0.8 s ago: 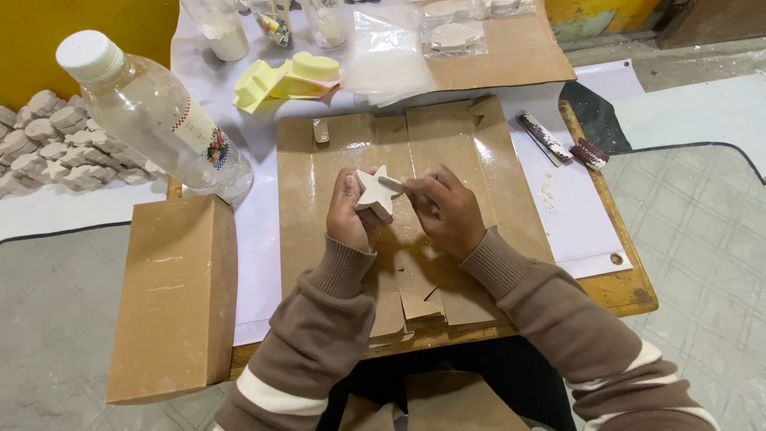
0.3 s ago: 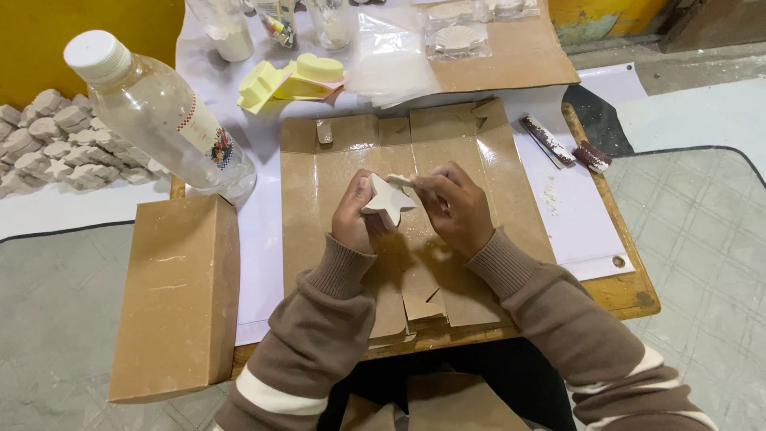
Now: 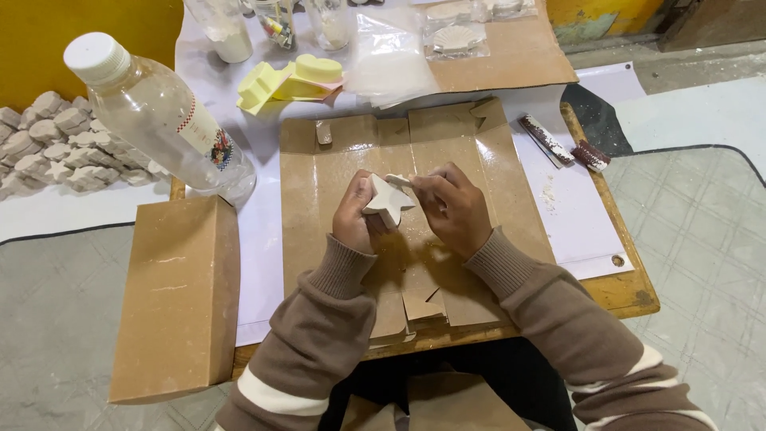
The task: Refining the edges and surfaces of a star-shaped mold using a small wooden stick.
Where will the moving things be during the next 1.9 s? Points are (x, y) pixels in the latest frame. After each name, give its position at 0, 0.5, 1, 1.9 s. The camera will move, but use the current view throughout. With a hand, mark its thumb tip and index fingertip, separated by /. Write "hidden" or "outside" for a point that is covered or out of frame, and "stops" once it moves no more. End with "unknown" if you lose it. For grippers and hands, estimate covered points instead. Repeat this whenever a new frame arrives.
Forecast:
white plaster star: (388, 200) (383, 197) (382, 197) (382, 180)
small wooden stick: (403, 181) (401, 189) (394, 200) (444, 156)
left hand: (363, 179)/(384, 186) (356, 178)/(380, 177) (355, 180)/(377, 179) (385, 189)/(368, 152)
right hand: (418, 186)/(414, 183) (413, 195)/(408, 194) (410, 208)/(402, 207) (457, 166)/(452, 159)

